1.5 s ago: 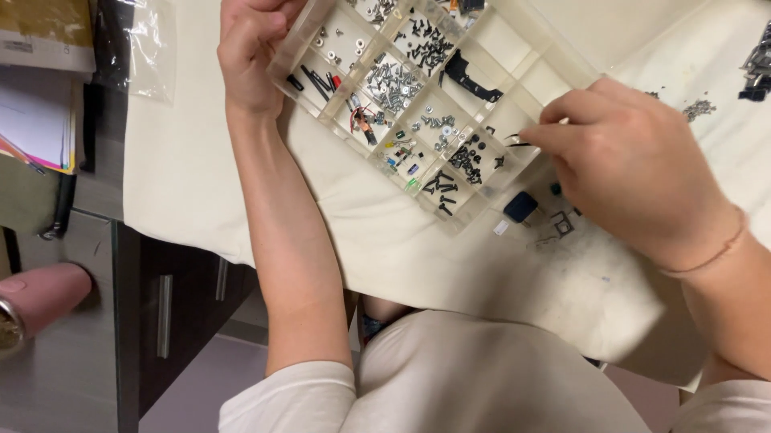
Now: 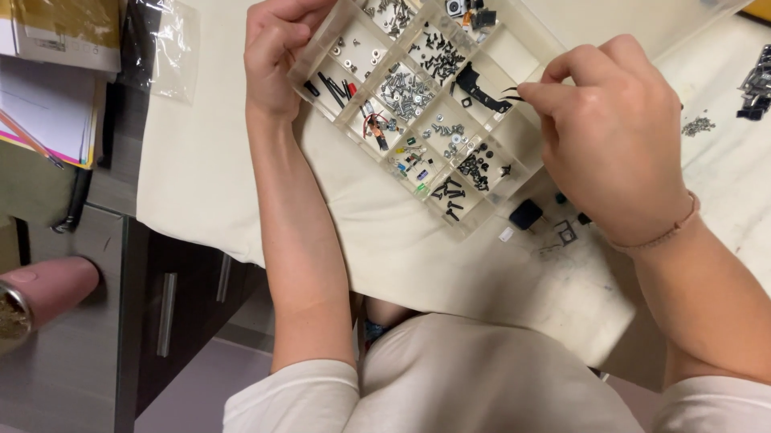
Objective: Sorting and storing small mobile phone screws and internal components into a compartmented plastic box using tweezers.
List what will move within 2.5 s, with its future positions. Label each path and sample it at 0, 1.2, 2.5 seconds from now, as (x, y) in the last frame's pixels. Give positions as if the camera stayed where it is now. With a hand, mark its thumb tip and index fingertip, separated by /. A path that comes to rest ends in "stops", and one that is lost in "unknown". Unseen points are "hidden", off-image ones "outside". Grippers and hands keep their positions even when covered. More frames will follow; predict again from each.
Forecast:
black curved tweezers: (514, 93) (553, 220) (500, 87)
dark blue square phone component: (525, 214) (525, 214) (472, 101)
left hand: (308, 34)/outside (281, 24)/(260, 42) (307, 35)/(281, 37)
right hand: (563, 97)/(523, 94) (578, 229)/(559, 217) (550, 82)/(506, 79)

